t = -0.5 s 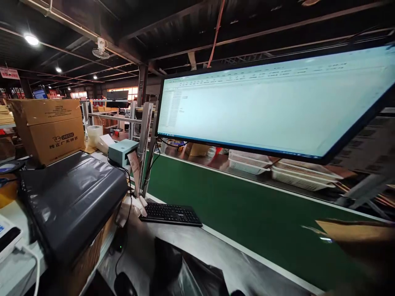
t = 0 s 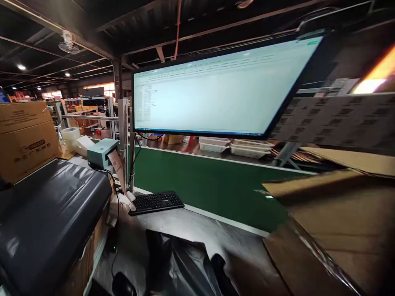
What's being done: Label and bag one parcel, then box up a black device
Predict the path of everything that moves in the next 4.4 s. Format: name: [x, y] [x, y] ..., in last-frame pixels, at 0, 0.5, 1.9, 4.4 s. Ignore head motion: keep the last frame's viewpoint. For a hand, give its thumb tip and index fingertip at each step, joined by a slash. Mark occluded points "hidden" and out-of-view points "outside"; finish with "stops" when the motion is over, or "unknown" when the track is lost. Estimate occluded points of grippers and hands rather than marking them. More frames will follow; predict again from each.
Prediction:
dark gray plastic mailer bag: hidden outside [182, 258] [178, 279]

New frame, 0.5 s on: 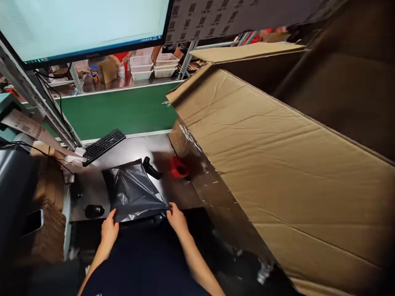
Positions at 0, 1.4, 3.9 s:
dark gray plastic mailer bag: [134, 192] [127, 171] [129, 182]
right hand: [169, 210]/[167, 203] [156, 186]/[153, 183] unknown

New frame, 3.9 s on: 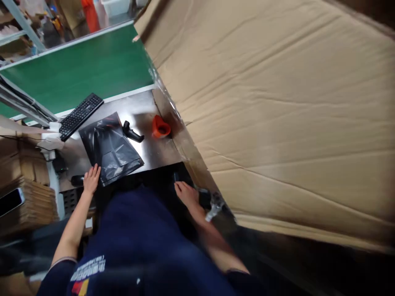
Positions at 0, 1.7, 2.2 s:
dark gray plastic mailer bag: [110, 150] [107, 158] [106, 156]
left hand: [95, 176]/[101, 167] [84, 173]/[88, 174] [86, 165]/[86, 167]

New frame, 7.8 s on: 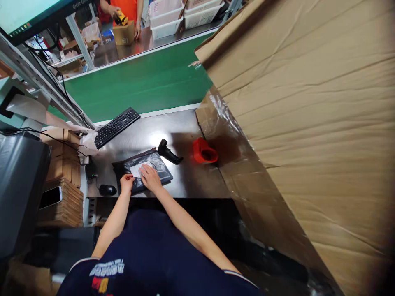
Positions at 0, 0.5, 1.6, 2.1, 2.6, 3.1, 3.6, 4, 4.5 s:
left hand: [135, 178]/[133, 176] [135, 179]/[134, 176] [133, 175]/[133, 179] [133, 180]/[128, 177] [134, 177]/[121, 167] stops
right hand: [143, 175]/[139, 169] [143, 179]/[140, 173] [140, 178]/[137, 175] stops

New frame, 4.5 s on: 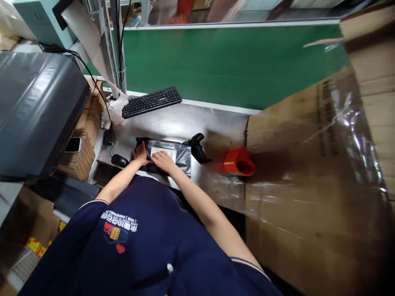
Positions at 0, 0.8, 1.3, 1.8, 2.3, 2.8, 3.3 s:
left hand: [152, 163]/[144, 141] [151, 164]/[144, 141] [150, 157]/[149, 153] [156, 158]/[152, 163] [143, 141]/[142, 143] [140, 147]/[137, 146] [153, 148]/[152, 149]
right hand: [152, 159]/[152, 160] [155, 155]/[155, 156] [158, 155]/[158, 156] [154, 161]/[157, 162] [161, 154]/[161, 148] [152, 146]/[164, 134] [155, 150]/[154, 152]

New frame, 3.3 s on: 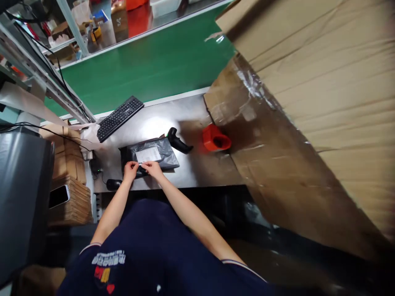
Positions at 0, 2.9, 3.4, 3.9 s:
dark gray plastic mailer bag: [149, 157] hidden [227, 227] outside
white shipping label: [148, 155] hidden [244, 240] outside

